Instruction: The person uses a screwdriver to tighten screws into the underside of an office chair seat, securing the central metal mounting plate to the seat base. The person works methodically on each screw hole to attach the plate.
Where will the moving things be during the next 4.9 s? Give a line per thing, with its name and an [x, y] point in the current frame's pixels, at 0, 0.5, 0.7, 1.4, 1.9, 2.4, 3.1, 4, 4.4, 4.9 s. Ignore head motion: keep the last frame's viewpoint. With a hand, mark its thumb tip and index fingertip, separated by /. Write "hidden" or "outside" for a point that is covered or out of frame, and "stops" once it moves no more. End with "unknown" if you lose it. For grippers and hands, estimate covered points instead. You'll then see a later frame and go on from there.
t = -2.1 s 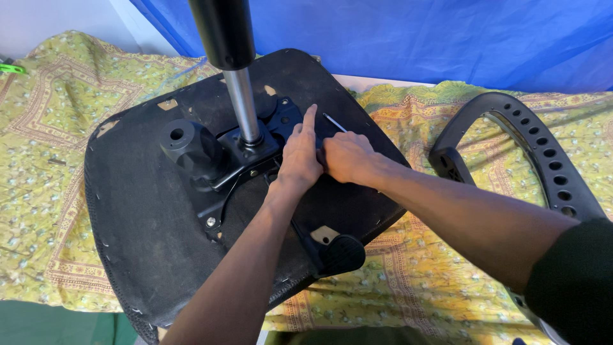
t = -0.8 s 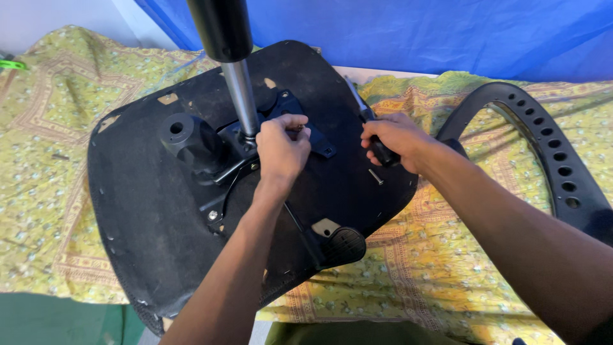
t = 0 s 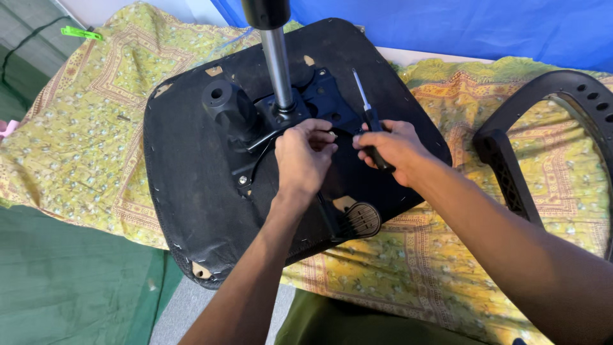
black office chair seat with mounting plate and gas cylinder: [287, 149] [287, 149] [287, 149] [274, 148] [267, 145] [264, 145] [286, 149] stops
black-handled screwdriver: [372, 120] [359, 117] [338, 110] [366, 97] [382, 111] [378, 92] [378, 92] [410, 132] [432, 116] [371, 143]
silver screw: [352, 140] [311, 128] [311, 128] [311, 128] [311, 128] [320, 121] [353, 118] [406, 111] [436, 101] [383, 110]
left hand: [333, 146]/[328, 123] [250, 150]/[244, 142] [213, 156]/[206, 144] [249, 118]/[210, 87] [253, 108]/[205, 67] [249, 96]/[198, 51] [327, 113]/[328, 92] [345, 136]/[345, 126] [347, 138]/[346, 130] [391, 152]/[360, 122]
right hand: [356, 140]/[363, 133] [335, 140]/[350, 127] [317, 140]/[329, 121] [338, 121]/[358, 102] [352, 124]/[368, 97] [336, 124]/[345, 118] [364, 115]/[364, 114] [405, 116]/[409, 107] [433, 105]/[436, 97] [383, 114]/[382, 108]

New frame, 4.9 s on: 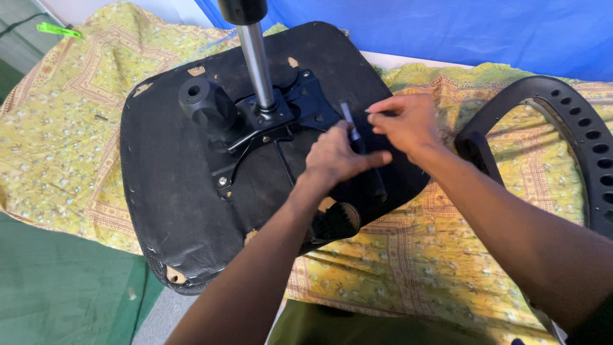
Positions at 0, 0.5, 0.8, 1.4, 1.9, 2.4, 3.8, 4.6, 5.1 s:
black office chair seat with mounting plate and gas cylinder: [270, 151] [270, 151] [270, 151] [270, 151] [270, 151] [270, 151] [275, 149] [276, 142] [265, 119]
black-handled screwdriver: [359, 146] [364, 148] [369, 144] [381, 135] [436, 131] hidden [417, 150] stops
silver screw: [369, 113] [353, 124] [337, 129] hidden hidden hidden hidden hidden [474, 159]
left hand: [378, 155]/[348, 125] [345, 118]/[341, 119] [334, 118]/[337, 117] [300, 102]/[299, 105] [227, 149]/[226, 154] [339, 128]/[337, 94] [275, 9]/[276, 39] outside outside
right hand: [371, 117]/[371, 111] [355, 132]/[356, 119] [338, 139]/[342, 112] [372, 146]/[388, 132] [428, 126]/[436, 126] [363, 122]/[355, 126] [382, 125]/[407, 126] [397, 153]/[394, 155] [339, 202]/[341, 194]

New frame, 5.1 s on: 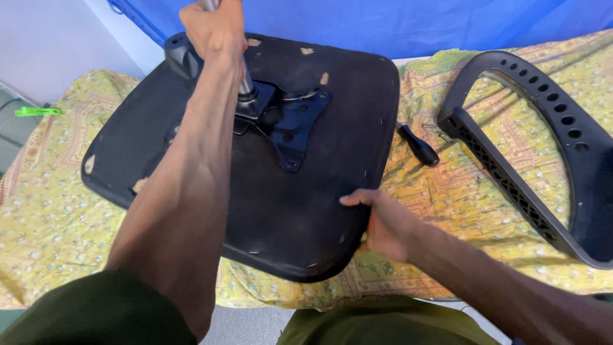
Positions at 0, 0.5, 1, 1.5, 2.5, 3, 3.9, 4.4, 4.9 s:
black office chair seat with mounting plate and gas cylinder: [254, 149] [256, 161] [258, 157] [262, 159] stops
left hand: outside/[222, 19] [246, 2]/[242, 30] [246, 29]/[241, 51] [253, 74]/[219, 71] [265, 197]/[239, 185] [273, 201]/[239, 186] [282, 199]/[238, 179] stops
right hand: [342, 204]/[338, 201] [351, 202]/[352, 191] [332, 217]/[342, 204] [355, 190]/[368, 195] [303, 170]/[311, 130] [302, 160]/[309, 134] [302, 157]/[312, 133] [301, 154]/[310, 130] [295, 174]/[307, 130]

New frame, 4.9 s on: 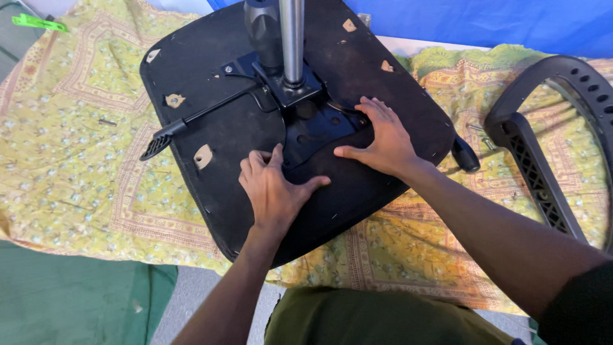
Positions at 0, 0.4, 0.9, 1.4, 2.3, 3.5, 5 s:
left hand: [326, 180]/[277, 146] [321, 176]/[276, 150] [318, 175]/[279, 152] [318, 174]/[278, 151] [319, 178]/[279, 149] [316, 183]/[280, 158] [417, 144]/[417, 131]
right hand: [338, 153]/[358, 106] [332, 155]/[356, 108] [337, 158]/[356, 113] [340, 148]/[358, 111] [345, 137]/[359, 111] [352, 134]/[364, 108] [480, 151]/[483, 145]

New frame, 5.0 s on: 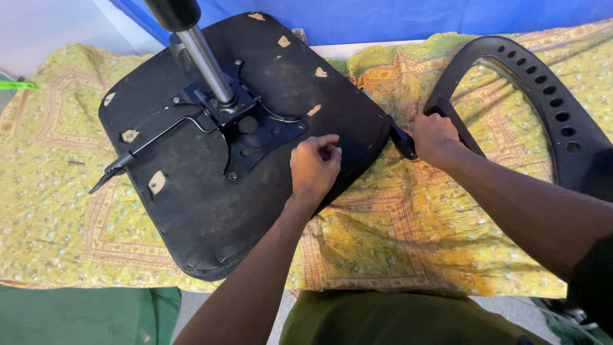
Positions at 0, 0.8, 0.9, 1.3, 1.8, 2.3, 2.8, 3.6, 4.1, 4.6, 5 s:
black-handled screwdriver: [392, 125] [392, 125] [392, 125] [392, 125] [392, 125] [392, 125] [392, 125] [395, 132] [397, 137] [344, 56] [272, 82]
silver screw: hidden hidden hidden [309, 128] [290, 137] [278, 133] [283, 139] [284, 131] [289, 135] [294, 135] [295, 135]
left hand: [337, 150]/[336, 137] [304, 143]/[288, 113] [302, 147]/[290, 121] [295, 148]/[288, 125] [293, 149]/[285, 127] [289, 150]/[285, 127] [290, 152]/[283, 128] [296, 141]/[288, 116] [295, 137]/[294, 129] [298, 138]/[296, 129] [300, 140]/[298, 130]
right hand: [421, 143]/[424, 137] [433, 148]/[439, 143] [427, 142]/[437, 134] [320, 125]/[319, 120] [301, 136]/[300, 128] [291, 144]/[286, 137] [294, 144]/[289, 135] [296, 131]/[296, 127] [397, 156]/[406, 134] [357, 35]/[374, 27] [279, 55]/[301, 31]

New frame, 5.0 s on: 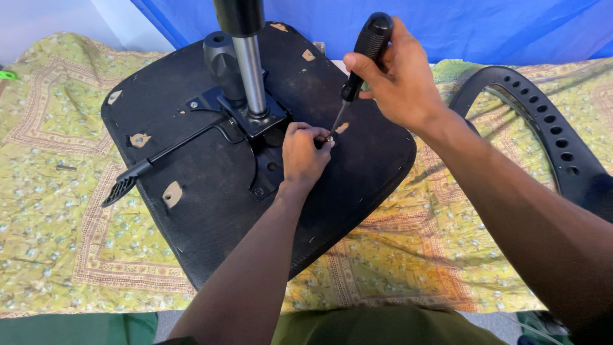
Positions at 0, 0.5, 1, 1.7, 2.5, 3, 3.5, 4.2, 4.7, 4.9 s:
black-handled screwdriver: [353, 84] [353, 81] [348, 82] [351, 82] [340, 81] [343, 80] [349, 81] [349, 84] stops
left hand: [330, 145]/[328, 135] [330, 147]/[328, 137] [329, 149]/[327, 139] [329, 148]/[328, 139] [349, 137]/[331, 120] [345, 123]/[340, 122] [342, 121]/[340, 116] [341, 131]/[340, 117] [341, 127]/[341, 124] [341, 127]/[342, 124]
right hand: [347, 59]/[369, 39] [346, 54]/[367, 38] [340, 55]/[359, 38] [341, 55]/[361, 40] [315, 64]/[360, 42] [331, 76]/[337, 37] [329, 72]/[352, 32] [330, 83]/[357, 47] [340, 72]/[371, 51] [339, 81]/[344, 45]

